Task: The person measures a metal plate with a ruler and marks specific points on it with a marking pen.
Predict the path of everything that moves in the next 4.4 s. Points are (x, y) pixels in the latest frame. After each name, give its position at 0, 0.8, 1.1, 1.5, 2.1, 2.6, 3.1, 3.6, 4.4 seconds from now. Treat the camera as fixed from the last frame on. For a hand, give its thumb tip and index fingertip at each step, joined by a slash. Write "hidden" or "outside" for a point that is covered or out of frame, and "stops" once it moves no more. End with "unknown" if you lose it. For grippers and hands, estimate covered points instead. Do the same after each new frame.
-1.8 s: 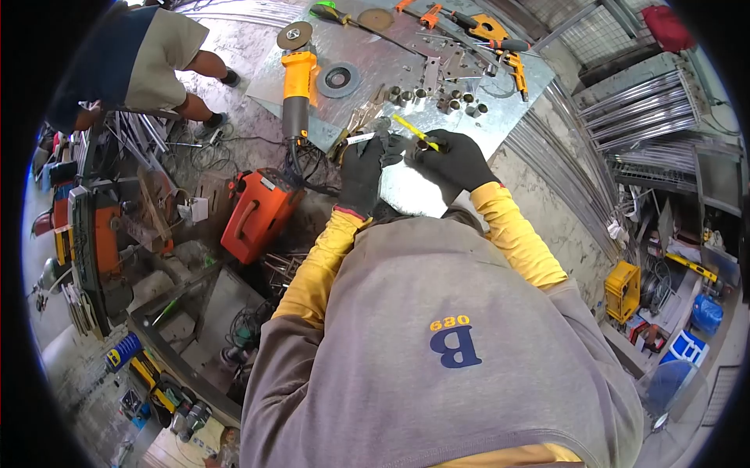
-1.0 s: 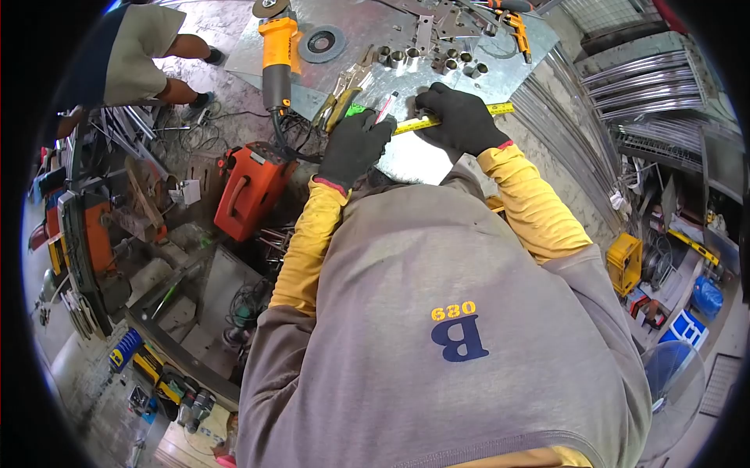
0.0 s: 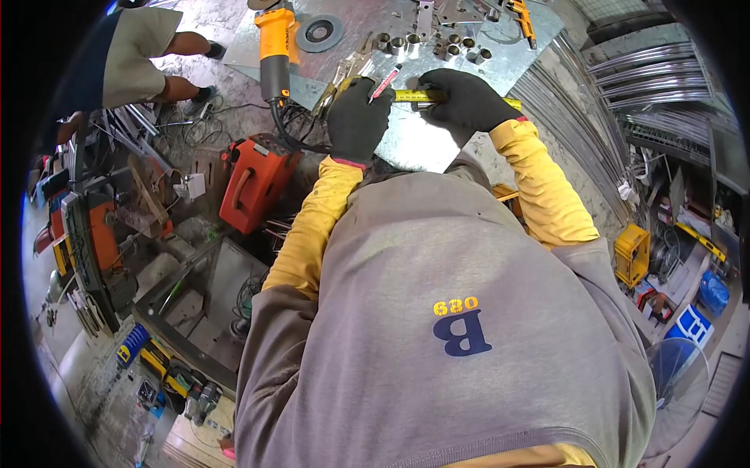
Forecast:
right hand: (428, 110)/(421, 84) (431, 114)/(425, 89) (430, 113)/(424, 88) (437, 113)/(432, 93) (436, 111)/(433, 96) stops

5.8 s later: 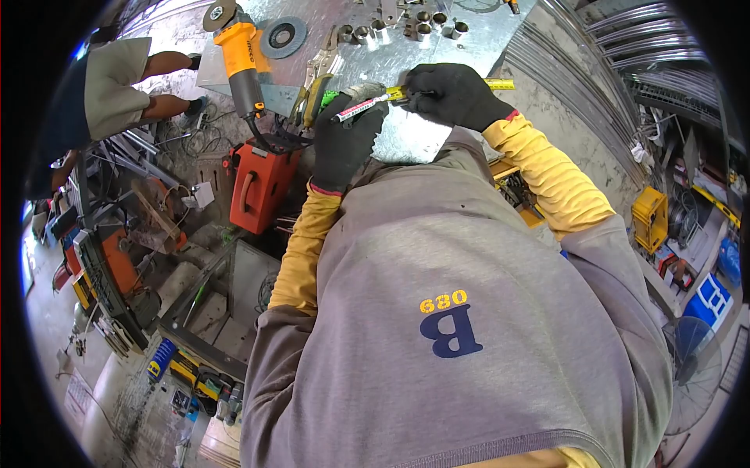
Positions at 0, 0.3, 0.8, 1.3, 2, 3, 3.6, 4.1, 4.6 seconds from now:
left hand: (380, 108)/(379, 96) (385, 110)/(385, 99) (386, 115)/(388, 97) (387, 114)/(388, 98) (387, 115)/(389, 100) (361, 106)/(371, 84) (351, 101)/(370, 79) (359, 105)/(370, 82) (360, 105)/(374, 84)
right hand: (415, 103)/(413, 92) (414, 102)/(412, 92) (417, 102)/(412, 91) (414, 102)/(411, 90) (414, 102)/(410, 90) (412, 108)/(392, 68) (415, 100)/(393, 61) (411, 101)/(392, 70) (417, 101)/(412, 83)

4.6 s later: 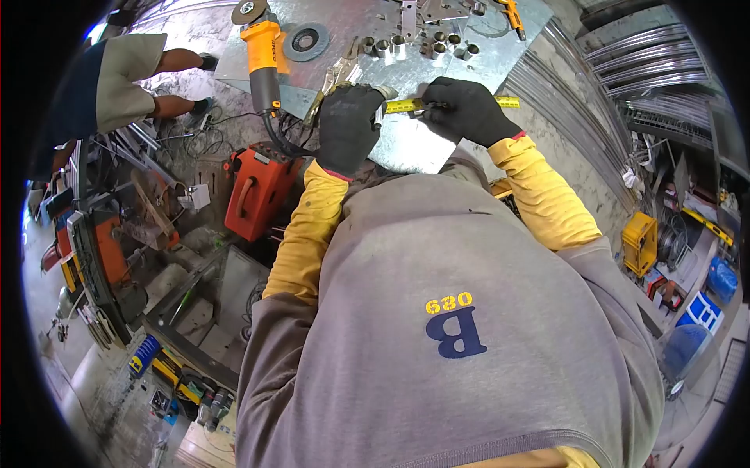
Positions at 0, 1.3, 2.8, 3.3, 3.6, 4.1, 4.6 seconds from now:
white and red marker pen: (380, 113) (376, 112) (366, 107) (370, 106) (380, 111) (385, 116) (390, 117)
left hand: (376, 113)/(392, 94) (370, 111)/(390, 90) (378, 96)/(385, 80) (396, 105)/(393, 102) (404, 113)/(403, 109) (406, 120)/(400, 123) (408, 120)/(403, 120)

